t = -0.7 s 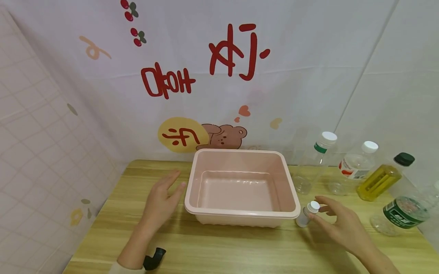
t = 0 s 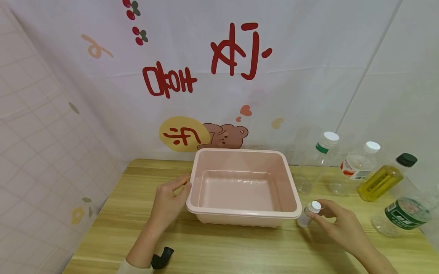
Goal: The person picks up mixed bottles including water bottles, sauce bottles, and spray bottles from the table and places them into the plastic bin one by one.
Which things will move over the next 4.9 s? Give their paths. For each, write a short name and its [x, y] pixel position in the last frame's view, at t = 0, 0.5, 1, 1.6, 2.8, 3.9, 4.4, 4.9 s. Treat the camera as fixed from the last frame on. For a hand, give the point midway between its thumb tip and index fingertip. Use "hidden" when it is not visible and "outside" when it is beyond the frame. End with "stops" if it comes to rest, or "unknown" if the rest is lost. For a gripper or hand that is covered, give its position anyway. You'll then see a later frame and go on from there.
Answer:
small white pill bottle: [309, 215] [311, 213] [319, 202] [321, 183] [271, 157] [229, 149] [218, 155] [214, 166]
right hand: [314, 211] [317, 209] [325, 198] [330, 180] [274, 151] [228, 144] [216, 152] [214, 163]

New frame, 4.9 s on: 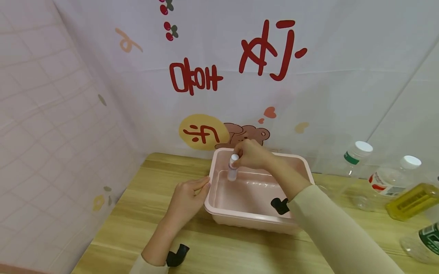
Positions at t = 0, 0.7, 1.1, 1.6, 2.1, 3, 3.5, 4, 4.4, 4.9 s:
small white pill bottle: [233, 167] [230, 175] stops
right hand: [233, 164] [231, 172] [232, 164] [248, 157] [276, 154] [346, 145] [363, 146] [361, 151] stops

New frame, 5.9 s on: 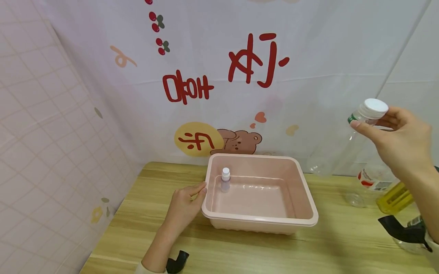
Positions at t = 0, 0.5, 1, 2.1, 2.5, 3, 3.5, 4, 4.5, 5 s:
clear bottle with green neck band: [342, 139] [333, 133] [306, 134] [257, 150] [248, 158] [246, 166] [246, 170] stops
right hand: [363, 119] [355, 111] [322, 110] [257, 128] [251, 138] [247, 149] [248, 155] [250, 157] [253, 154] [267, 146]

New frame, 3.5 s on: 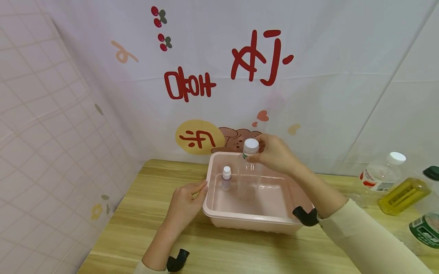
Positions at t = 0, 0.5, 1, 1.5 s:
right hand: [250, 154] [252, 156] [255, 153] [269, 145]

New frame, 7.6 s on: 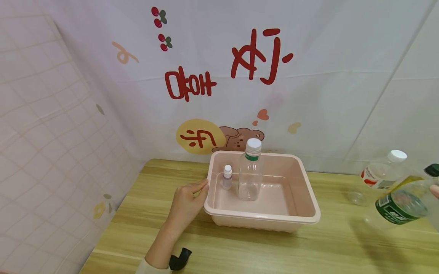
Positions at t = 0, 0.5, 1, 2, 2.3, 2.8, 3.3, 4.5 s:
water bottle with wide green label: hidden hidden [373, 180] [350, 160] [336, 155] [312, 158] [292, 167] [281, 176]

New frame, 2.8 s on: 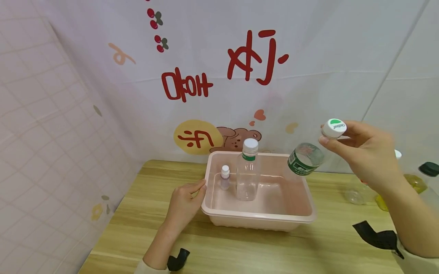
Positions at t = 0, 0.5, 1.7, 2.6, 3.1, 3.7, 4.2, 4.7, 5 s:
water bottle with wide green label: [307, 158] [288, 167] [278, 176] stops
right hand: [325, 138] [302, 145] [283, 158] [278, 160] [282, 157] [297, 152] [321, 153] [354, 150] [372, 150]

